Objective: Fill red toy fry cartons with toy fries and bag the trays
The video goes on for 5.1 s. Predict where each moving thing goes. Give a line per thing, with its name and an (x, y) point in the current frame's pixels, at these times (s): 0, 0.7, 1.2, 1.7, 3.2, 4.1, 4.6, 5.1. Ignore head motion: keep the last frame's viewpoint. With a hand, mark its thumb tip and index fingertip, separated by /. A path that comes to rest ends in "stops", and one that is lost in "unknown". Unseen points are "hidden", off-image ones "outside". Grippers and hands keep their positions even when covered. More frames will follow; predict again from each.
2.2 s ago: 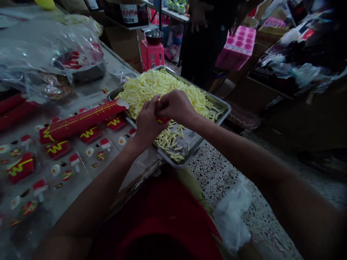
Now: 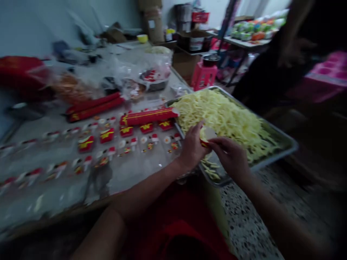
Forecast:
red toy fry carton: (207, 137) (40, 144) (43, 145) (45, 146) hidden hidden hidden hidden
red toy fry carton: hidden hidden hidden hidden (175, 120) (198, 145) (218, 141) (213, 133)
left hand: (210, 147)/(203, 121) (27, 164)/(17, 157) (65, 155)/(69, 148) (118, 117)/(119, 112) (180, 130)/(180, 108) (194, 154)/(201, 131) (217, 145)/(218, 123) (213, 139)/(214, 116)
right hand: (209, 144)/(206, 143) (66, 137)/(69, 140) (63, 147)/(63, 148) (170, 108)/(173, 113) (233, 148)/(230, 142) (225, 156)/(226, 156) (220, 134)/(221, 136) (216, 132)/(211, 132)

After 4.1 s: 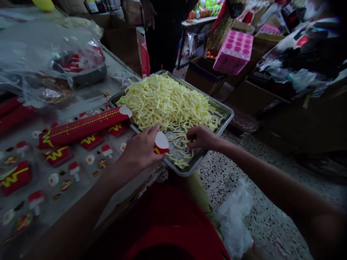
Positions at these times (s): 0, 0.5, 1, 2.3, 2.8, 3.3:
red toy fry carton: (160, 144) (180, 132) (172, 125) (170, 128) (151, 126) hidden
left hand: (160, 154)/(160, 127) (179, 136)/(174, 113) (174, 131)/(167, 107) (172, 136)/(170, 113) (161, 135)/(150, 110) unknown
right hand: (189, 144)/(190, 143) (179, 125)/(180, 126) (173, 124)/(169, 125) (168, 126)/(163, 126) (196, 143)/(200, 143) (181, 151)/(181, 149)

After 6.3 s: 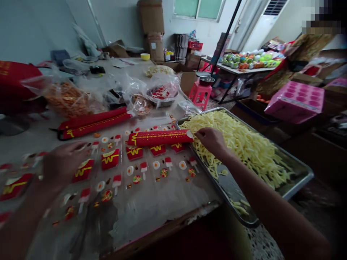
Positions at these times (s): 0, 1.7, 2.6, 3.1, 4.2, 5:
red toy fry carton: hidden hidden (210, 159) (214, 166) (237, 169) (225, 163)
right hand: (196, 134)/(196, 138) (262, 171)/(258, 172) (253, 176)/(254, 179) (253, 174)/(249, 172) (245, 168)/(237, 169) (255, 194)/(252, 196)

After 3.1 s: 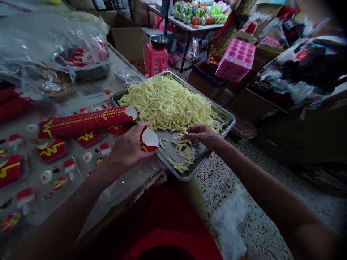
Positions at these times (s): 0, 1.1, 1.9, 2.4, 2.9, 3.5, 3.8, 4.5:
red toy fry carton: (149, 141) (170, 137) (158, 134) (159, 139) (163, 131) (156, 115) (151, 119) (140, 128)
left hand: (156, 150)/(149, 125) (175, 145)/(176, 122) (170, 145)/(160, 118) (168, 150)/(161, 122) (167, 143)/(164, 124) (167, 125)/(157, 100) unknown
right hand: (184, 137)/(184, 135) (173, 134)/(167, 137) (192, 153)/(190, 155) (181, 143)/(180, 143) (170, 129)/(168, 130) (170, 119)/(166, 112) (189, 138)/(187, 139) (179, 151)/(174, 150)

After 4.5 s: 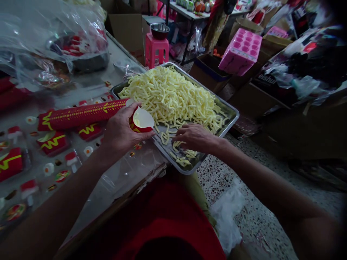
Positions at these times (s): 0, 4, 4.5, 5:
red toy fry carton: hidden hidden (125, 104) (157, 98)
long stack of nested red fry cartons: (85, 116) (85, 116) (74, 113) (83, 112)
left hand: (157, 132)/(145, 103) (150, 96)/(156, 92) (130, 116)/(131, 102) (159, 107)/(155, 74)
right hand: (181, 145)/(176, 144) (127, 128)/(124, 131) (126, 102)/(127, 106) (159, 90)/(157, 95)

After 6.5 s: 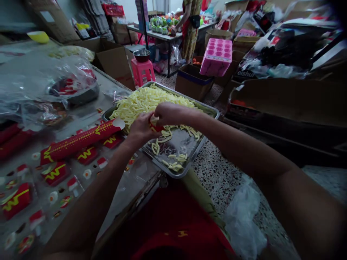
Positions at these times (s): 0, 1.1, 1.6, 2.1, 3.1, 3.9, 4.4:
red toy fry carton: (155, 123) (142, 133) (151, 144) (147, 127) (116, 137) (136, 149) (115, 158)
left hand: (161, 134)/(157, 116) (152, 141)/(143, 120) (154, 153)/(149, 128) (153, 134)/(146, 114) (129, 145)/(116, 122) (141, 157)/(136, 136) (123, 163)/(112, 141)
right hand: (159, 121)/(159, 123) (166, 134)/(169, 134) (178, 130)/(178, 131) (149, 124)/(146, 124) (161, 136)/(160, 134) (143, 140)/(143, 140) (114, 157)/(107, 147)

